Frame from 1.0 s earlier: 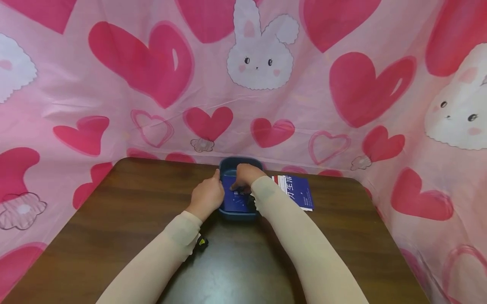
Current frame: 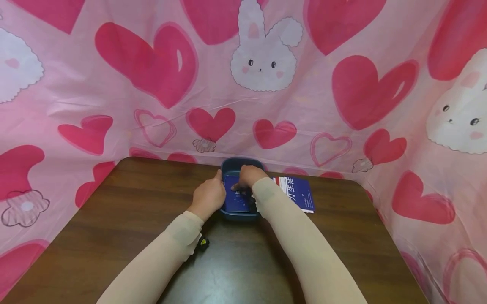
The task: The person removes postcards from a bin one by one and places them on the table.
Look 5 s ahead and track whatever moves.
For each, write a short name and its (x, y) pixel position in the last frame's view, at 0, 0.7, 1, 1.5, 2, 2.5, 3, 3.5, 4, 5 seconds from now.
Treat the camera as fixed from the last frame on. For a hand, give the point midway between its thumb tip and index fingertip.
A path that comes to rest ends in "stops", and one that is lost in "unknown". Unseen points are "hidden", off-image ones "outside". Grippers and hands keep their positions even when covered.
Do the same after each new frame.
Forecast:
blue postcard with small white text and stars: (237, 193) (245, 181) (262, 167) (296, 170) (308, 188) (304, 193) stops
right hand: (238, 183) (250, 165) (268, 157) (303, 160) (315, 182) (311, 189) (310, 192) (307, 186) (282, 174) (239, 174)

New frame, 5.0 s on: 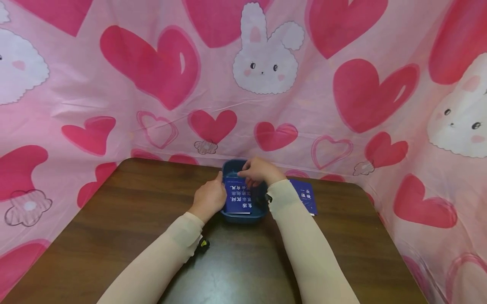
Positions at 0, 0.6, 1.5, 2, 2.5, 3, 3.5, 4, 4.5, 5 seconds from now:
blue postcard with rows of white characters: (238, 196) (238, 196) (245, 188) (248, 183) (267, 177) (285, 174) (307, 178) (309, 188) (305, 196) (304, 196)
right hand: (240, 176) (238, 185) (242, 171) (251, 167) (271, 162) (291, 160) (315, 167) (317, 180) (314, 190) (313, 193)

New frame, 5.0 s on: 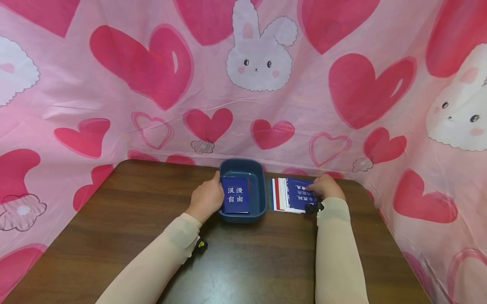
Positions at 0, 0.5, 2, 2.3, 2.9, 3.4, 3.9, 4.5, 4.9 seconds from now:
blue postcard reading 浪漫自由: (236, 194) (236, 194) (236, 194) (236, 196) (237, 194) (245, 183) (265, 174) (301, 177) (313, 185)
right hand: (311, 191) (312, 191) (239, 176) (237, 180) (238, 184) (245, 165) (268, 165) (305, 169) (317, 175)

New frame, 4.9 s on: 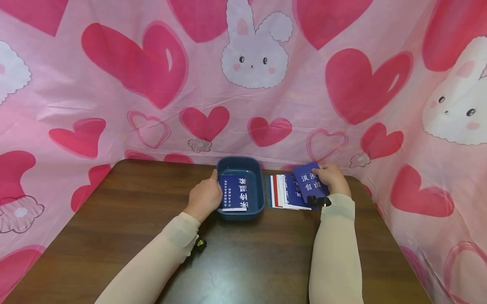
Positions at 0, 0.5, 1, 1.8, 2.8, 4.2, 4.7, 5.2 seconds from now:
blue postcard reading 浪漫自由: (310, 182) (303, 187) (301, 190) (299, 194) stops
blue postcard reading 保持温柔: (234, 192) (234, 192) (234, 192) (234, 192) (234, 192) (240, 184) (266, 175) (290, 170)
right hand: (315, 172) (310, 180) (312, 184) (292, 170) (236, 176) (241, 167) (269, 162) (293, 158)

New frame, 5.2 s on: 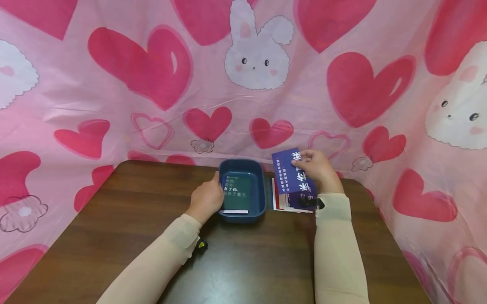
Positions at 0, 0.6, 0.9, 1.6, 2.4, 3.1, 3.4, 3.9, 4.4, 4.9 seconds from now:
blue postcard reading 保持温柔: (291, 171) (311, 182) (311, 187) (303, 192) (301, 193) (295, 195) stops
right hand: (294, 160) (319, 173) (318, 180) (316, 189) (315, 190) (286, 171) (273, 170) (242, 176) (240, 181) (239, 185)

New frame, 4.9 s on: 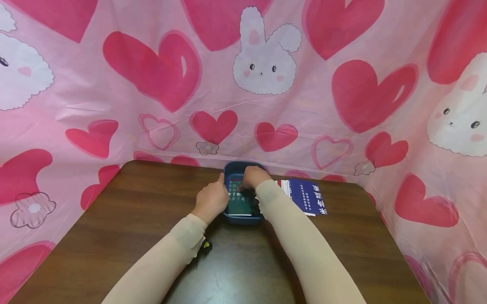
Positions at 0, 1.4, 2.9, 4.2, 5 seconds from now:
green postcard with white text: (240, 196) (311, 179) (313, 195) hidden (312, 197)
right hand: (242, 187) (317, 168) (321, 193) (275, 173) (242, 186)

